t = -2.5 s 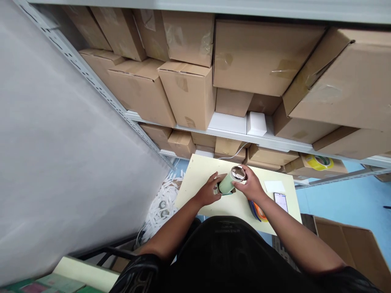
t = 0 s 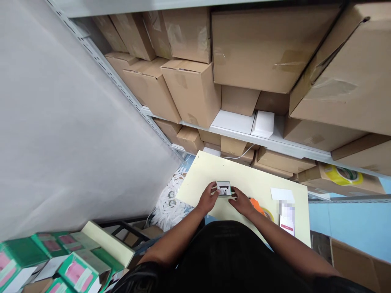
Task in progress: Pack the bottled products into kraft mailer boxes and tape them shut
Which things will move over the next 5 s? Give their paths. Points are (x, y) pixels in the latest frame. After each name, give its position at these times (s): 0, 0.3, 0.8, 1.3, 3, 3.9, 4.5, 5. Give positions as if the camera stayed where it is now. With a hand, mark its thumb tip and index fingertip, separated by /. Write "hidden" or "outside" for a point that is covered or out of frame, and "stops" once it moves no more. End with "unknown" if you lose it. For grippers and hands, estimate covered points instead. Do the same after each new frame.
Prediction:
pale green bottle: (224, 190) (224, 191) (214, 176) hidden hidden hidden hidden hidden
green and pink product box: (224, 190) (224, 190) (215, 178) (202, 158) stops
left hand: (218, 191)/(217, 183) (222, 202)/(219, 187) (211, 186)/(211, 173) (196, 163)/(199, 153) unknown
right hand: (230, 199)/(230, 188) (230, 202)/(228, 189) (217, 189)/(217, 178) (201, 166)/(204, 159) outside outside unknown

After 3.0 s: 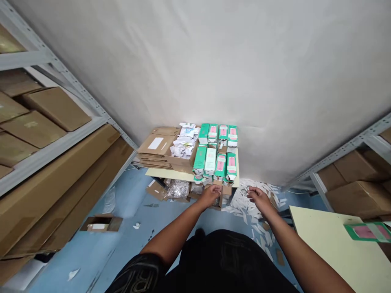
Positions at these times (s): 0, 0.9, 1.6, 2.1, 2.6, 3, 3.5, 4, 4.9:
kraft mailer box: (157, 143) (157, 143) (157, 144) (155, 143) (152, 136) (159, 128) (189, 146) (251, 190) (342, 241)
right hand: (249, 192)/(248, 190) (184, 157)/(185, 158) (154, 146)/(159, 148) (152, 146)/(156, 147) (154, 146)/(158, 148) (160, 132)/(166, 132) (209, 150)/(214, 152) (301, 225)/(298, 225) outside

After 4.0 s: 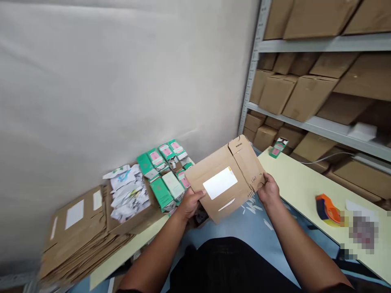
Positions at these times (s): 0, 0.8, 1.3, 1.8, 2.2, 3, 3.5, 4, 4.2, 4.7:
kraft mailer box: (226, 179) (279, 157) (299, 157) (302, 159) (296, 161) (296, 162) (298, 159) (297, 162) stops
orange and blue tape dispenser: (329, 210) (329, 210) (329, 210) (329, 210) (329, 210) (329, 210) (329, 210) (329, 210) (322, 204) (320, 212)
left hand: (204, 189)/(205, 178) (257, 150)/(257, 147) (281, 155)/(280, 150) (286, 146)/(284, 154) (285, 156)/(280, 154) (289, 149)/(288, 152) (286, 148)/(288, 152) (286, 155)/(288, 153) stops
right hand: (263, 173)/(262, 174) (307, 172)/(305, 172) (325, 168)/(323, 165) (318, 165)/(315, 168) (312, 167)/(311, 167) (320, 169)/(311, 169) (313, 169)/(319, 168) (311, 167)/(318, 168) (321, 180)/(322, 182) (325, 200)/(325, 204)

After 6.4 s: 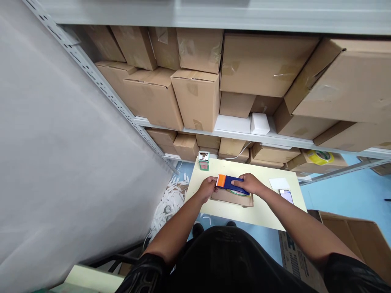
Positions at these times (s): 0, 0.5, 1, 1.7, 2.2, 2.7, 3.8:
orange and blue tape dispenser: (232, 184) (232, 183) (228, 184) (234, 188) (235, 188) (235, 192) (257, 189)
left hand: (219, 179)/(218, 182) (215, 178)/(214, 180) (211, 182)/(209, 184) (211, 186)/(211, 187) (213, 186)/(213, 178) (225, 209)/(223, 179) (223, 203)/(225, 176)
right hand: (230, 183)/(240, 187) (230, 182)/(240, 187) (225, 182)/(236, 187) (232, 186)/(243, 191) (231, 186)/(242, 191) (230, 188)/(240, 192) (254, 186)/(266, 193)

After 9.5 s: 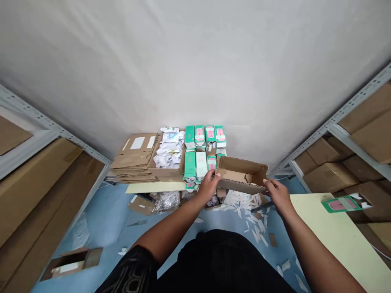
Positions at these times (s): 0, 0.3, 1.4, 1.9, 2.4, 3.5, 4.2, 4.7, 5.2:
green and pink product box: (345, 204) (345, 204) (345, 204) (345, 204) (345, 204) (345, 204) (345, 204) (342, 193) (333, 194)
kraft mailer box: (241, 175) (221, 170) (205, 161) (203, 163) (203, 163) (308, 218) (353, 243) (351, 238) (351, 238)
crumpled white packing paper: hidden hidden (167, 147) (200, 158) (201, 160) (305, 214) (350, 239) (348, 235) (348, 235)
left hand: (220, 174)/(220, 172) (194, 170)/(197, 169) (160, 138)/(162, 138) (185, 148)/(186, 149) (183, 147)/(184, 142) (296, 196)/(298, 192) (350, 222)/(346, 215) (369, 200)/(361, 185) (358, 192)/(357, 184)
right hand: (265, 180)/(263, 183) (243, 171)/(241, 179) (223, 150)/(223, 157) (220, 151)/(219, 159) (224, 153)/(223, 161) (355, 252)/(339, 248) outside/(386, 276) unknown

